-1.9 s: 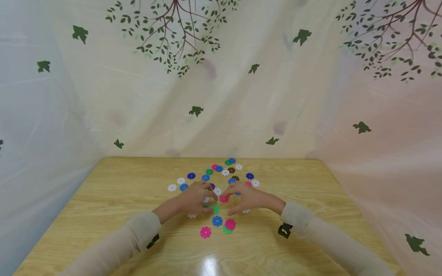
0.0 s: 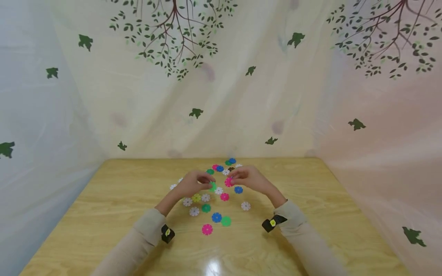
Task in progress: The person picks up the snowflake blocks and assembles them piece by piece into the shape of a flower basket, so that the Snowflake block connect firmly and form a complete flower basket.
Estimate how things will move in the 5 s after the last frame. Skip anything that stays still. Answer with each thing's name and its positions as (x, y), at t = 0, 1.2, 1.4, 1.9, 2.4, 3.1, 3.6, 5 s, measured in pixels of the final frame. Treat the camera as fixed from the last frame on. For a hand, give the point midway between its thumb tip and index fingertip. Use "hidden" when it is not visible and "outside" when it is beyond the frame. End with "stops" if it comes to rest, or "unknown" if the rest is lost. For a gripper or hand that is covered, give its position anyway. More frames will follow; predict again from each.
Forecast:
light green snowflake block: (213, 186) (215, 167) (216, 167) (216, 169) (215, 168) (208, 166) (207, 166) (211, 170)
pink snowflake block: (229, 182) (221, 163) (222, 163) (221, 166) (220, 164) (210, 160) (208, 158) (213, 163)
blue snowflake block: (217, 218) (217, 218) (217, 218) (217, 218) (217, 218) (217, 218) (216, 212) (218, 167)
left hand: (214, 184) (215, 164) (215, 163) (216, 166) (214, 166) (207, 163) (206, 161) (211, 167)
right hand: (230, 179) (223, 161) (223, 162) (221, 164) (220, 162) (218, 210) (215, 213) (220, 164)

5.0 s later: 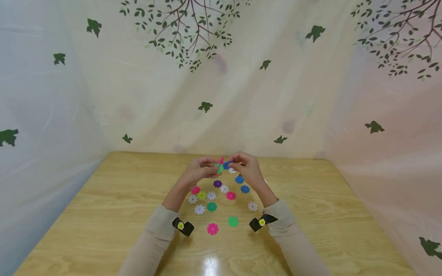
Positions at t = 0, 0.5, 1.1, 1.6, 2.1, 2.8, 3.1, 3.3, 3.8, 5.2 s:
light green snowflake block: (220, 168) (221, 169) (220, 169) (216, 168) (213, 166) (211, 167) (211, 168) (211, 167) (214, 166) (219, 172)
pink snowflake block: (222, 160) (222, 161) (221, 161) (216, 162) (210, 161) (206, 163) (207, 163) (206, 163) (209, 163) (214, 166)
blue snowflake block: (227, 165) (227, 165) (225, 166) (222, 165) (215, 162) (211, 163) (211, 162) (211, 162) (214, 160) (219, 164)
light green snowflake block: (233, 222) (233, 222) (233, 222) (233, 222) (233, 222) (231, 212) (230, 193) (228, 177) (222, 167) (223, 170)
right hand: (229, 162) (228, 163) (226, 164) (225, 164) (229, 199) (231, 212) (230, 191) (228, 175) (224, 165) (224, 165)

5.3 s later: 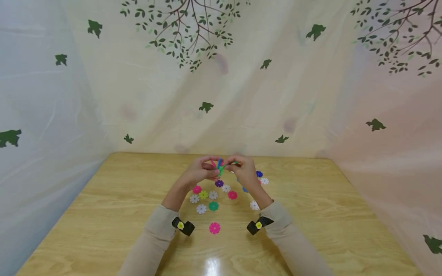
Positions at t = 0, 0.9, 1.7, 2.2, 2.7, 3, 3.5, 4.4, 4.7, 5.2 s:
light green snowflake block: (220, 171) (211, 165) (205, 162) (204, 162) (206, 162) (209, 164) (213, 166) (215, 168) (215, 168) (207, 163)
pink snowflake block: (214, 165) (202, 165) hidden hidden hidden hidden hidden (206, 167) (207, 167) hidden
blue snowflake block: (220, 163) (206, 162) (201, 159) (200, 159) (201, 159) (204, 160) (208, 163) (210, 164) (211, 163) (201, 161)
light green snowflake block: (224, 168) (213, 161) (207, 158) (206, 157) (208, 157) (211, 158) (215, 161) (216, 162) (217, 162) (206, 158)
pink snowflake block: (215, 228) (215, 228) (214, 229) (220, 210) (224, 168) (222, 164) (220, 163) (221, 166) (221, 165) (212, 161)
left hand: (222, 165) (214, 163) (208, 159) (207, 159) (210, 160) (212, 161) (217, 164) (218, 165) (219, 164) (210, 161)
right hand: (225, 164) (223, 173) (213, 231) (219, 213) (223, 169) (221, 162) (221, 161) (221, 163) (220, 164) (220, 169)

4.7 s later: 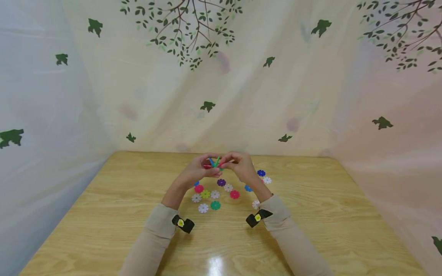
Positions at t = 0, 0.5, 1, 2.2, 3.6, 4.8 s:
light green snowflake block: (216, 167) (208, 162) (206, 164) (206, 161) (221, 167) hidden
blue snowflake block: (212, 163) (202, 161) hidden hidden hidden hidden
light green snowflake block: (218, 161) (207, 158) (204, 159) (204, 156) (217, 161) hidden
pink snowflake block: (222, 165) (213, 160) (208, 159) (208, 154) (222, 159) hidden
teal green snowflake block: (215, 205) (215, 205) (215, 205) (223, 184) (226, 162) (222, 163)
left hand: (221, 164) (212, 160) (211, 160) (210, 157) (224, 162) (221, 161)
right hand: (221, 163) (222, 168) (218, 197) (224, 182) (229, 159) (228, 162)

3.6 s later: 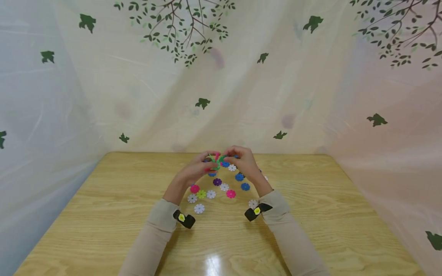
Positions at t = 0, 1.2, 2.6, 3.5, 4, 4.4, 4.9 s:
teal green snowflake block: (221, 159) (217, 160) (210, 153) (216, 161) stops
pink snowflake block: (231, 194) (231, 194) (230, 182) (221, 158) stops
right hand: (224, 157) (223, 159) (230, 179) (223, 156) stops

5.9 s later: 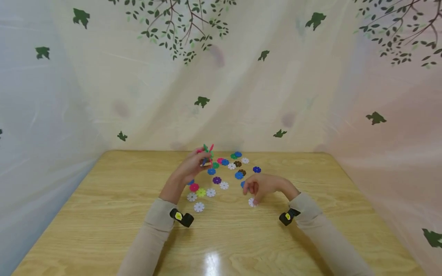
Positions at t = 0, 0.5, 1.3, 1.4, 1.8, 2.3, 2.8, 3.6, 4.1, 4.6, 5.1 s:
blue snowflake block: (205, 162) (206, 162) (211, 167) (210, 168) (210, 168) (212, 169) (210, 170) hidden hidden hidden hidden
teal green snowflake block: (205, 149) (206, 149) (213, 156) (213, 156) (213, 156) (214, 155) (212, 158) hidden hidden hidden hidden
pink snowflake block: (211, 147) (212, 148) (218, 153) (217, 154) (217, 154) (219, 153) (218, 157) (204, 146) (203, 146) (206, 147) (209, 147)
white snowflake block: (252, 202) (248, 199) (226, 156) (224, 157) (222, 158) (222, 158) (221, 161) (208, 149) (208, 150) (211, 151) (214, 151)
blue snowflake block: (243, 185) (243, 185) (243, 185) (243, 185) (243, 185) (243, 185) (243, 185) (243, 185) (244, 185) (228, 154) (218, 155)
left hand: (209, 154) (210, 155) (217, 155) (217, 156) (218, 155) (219, 156) (218, 161) (208, 150) (207, 150) (210, 150) (213, 150)
right hand: (250, 198) (248, 199) (227, 155) (226, 155) (224, 156) (223, 157) (220, 160) (240, 175) (244, 186) (229, 154) (221, 154)

